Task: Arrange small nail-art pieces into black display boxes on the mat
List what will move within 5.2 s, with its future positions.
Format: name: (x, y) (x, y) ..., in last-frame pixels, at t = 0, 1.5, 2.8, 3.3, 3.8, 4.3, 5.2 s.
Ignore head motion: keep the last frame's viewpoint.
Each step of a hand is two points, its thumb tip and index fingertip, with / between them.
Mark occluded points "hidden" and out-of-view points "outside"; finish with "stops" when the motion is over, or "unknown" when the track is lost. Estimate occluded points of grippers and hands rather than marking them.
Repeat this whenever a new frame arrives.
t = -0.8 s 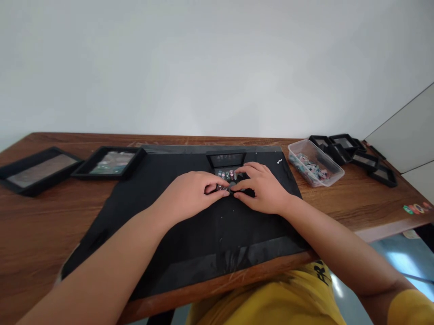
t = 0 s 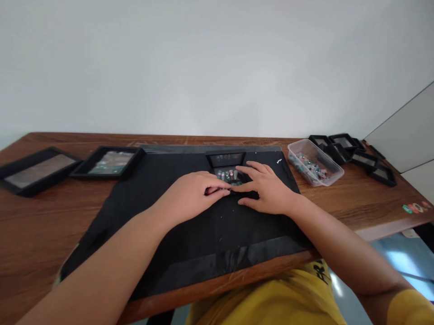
pink press-on nail: (227, 188) (233, 181) hidden (207, 192) (207, 192) hidden hidden
left hand: (227, 189)/(230, 192) (228, 179)/(229, 184) (234, 184)/(233, 192) (195, 183)/(197, 185) (203, 193)/(203, 195) (212, 194)/(213, 182) (212, 183)/(209, 179)
right hand: (240, 201)/(230, 190) (244, 181)/(235, 190) (234, 183)/(224, 187) (236, 184)/(230, 186) (235, 187)/(225, 190) (234, 186)/(229, 187) (238, 183)/(235, 179)

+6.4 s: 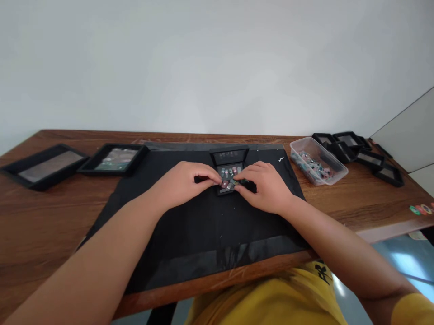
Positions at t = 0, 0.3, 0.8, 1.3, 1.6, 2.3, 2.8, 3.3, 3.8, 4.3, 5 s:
right hand: (235, 187)/(233, 181) (235, 188)/(233, 182) (229, 197)/(230, 196) (229, 197)/(229, 193) (229, 197)/(228, 189) (239, 188)/(238, 180) (234, 195)/(234, 187) (233, 193)/(233, 181) (232, 197)/(233, 184) (231, 197)/(230, 183) (236, 193)/(233, 185)

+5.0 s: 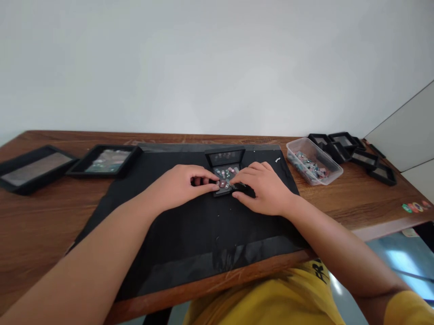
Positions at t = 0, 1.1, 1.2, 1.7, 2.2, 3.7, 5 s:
left hand: (220, 186)/(218, 184) (221, 186)/(218, 184) (221, 186)/(218, 183) (222, 186)/(218, 184) (222, 186)/(219, 184) (239, 182)/(233, 197) (241, 183)/(240, 200)
right hand: (232, 194)/(229, 186) (226, 209)/(228, 188) (226, 208)/(230, 188) (225, 207)/(233, 189) (223, 212)/(235, 194) (221, 198)/(217, 178) (226, 200)/(222, 179)

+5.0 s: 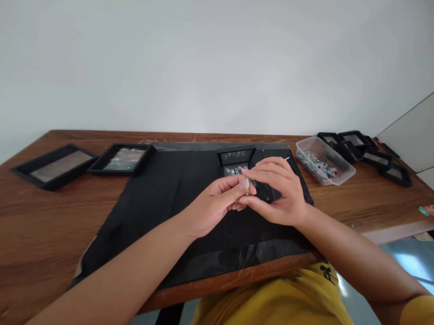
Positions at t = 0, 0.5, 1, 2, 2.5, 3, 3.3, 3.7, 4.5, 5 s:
green and gold press-on nail: (247, 186) (249, 176) (247, 179) (246, 181) (244, 181) (242, 181) hidden hidden hidden hidden
left hand: (256, 182)/(252, 199) (170, 120)/(189, 149) (170, 120)/(188, 149) (187, 125)/(199, 148) (192, 128)/(204, 153) (194, 132)/(204, 154) (194, 133)/(205, 154) (195, 134)/(205, 155) (209, 148)/(211, 161) (212, 146)/(213, 163)
right hand: (240, 198)/(236, 178) (245, 181)/(246, 170) (244, 187)/(243, 175) (250, 184)/(246, 187) (247, 183)/(243, 185) (246, 182)/(243, 183) (244, 183)/(238, 180) (244, 182)/(240, 177) (234, 184)/(239, 185) (241, 184)/(247, 186)

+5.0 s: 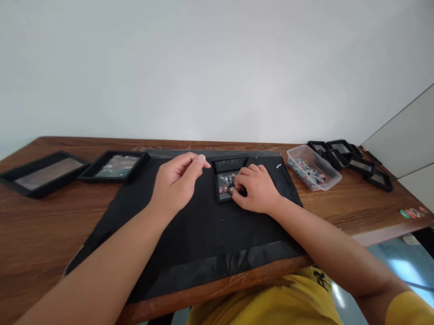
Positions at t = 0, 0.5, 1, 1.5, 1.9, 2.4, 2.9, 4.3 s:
left hand: (206, 154)/(206, 170) (207, 155)/(208, 171) (205, 159)/(209, 171) (205, 164)/(199, 179) (214, 192)/(215, 187) (217, 191)/(218, 187) (219, 192)/(220, 190) (185, 157)/(189, 164)
right hand: (234, 190)/(240, 193) (234, 188)/(236, 186) (237, 189)/(228, 191) (241, 177)/(235, 176) (245, 186)/(241, 186) (244, 186)/(242, 182) (243, 190)/(242, 185) (249, 171)/(242, 156)

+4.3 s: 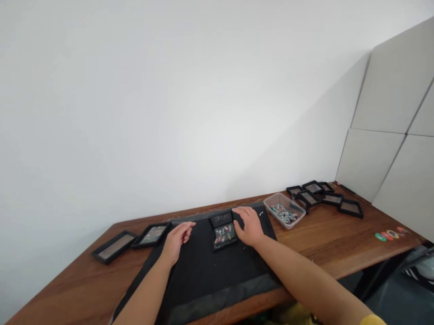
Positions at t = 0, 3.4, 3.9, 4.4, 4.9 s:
left hand: (191, 220)/(194, 225) (212, 222)/(213, 217) (214, 227)/(214, 226) (215, 232)/(216, 234) (222, 239)/(217, 218)

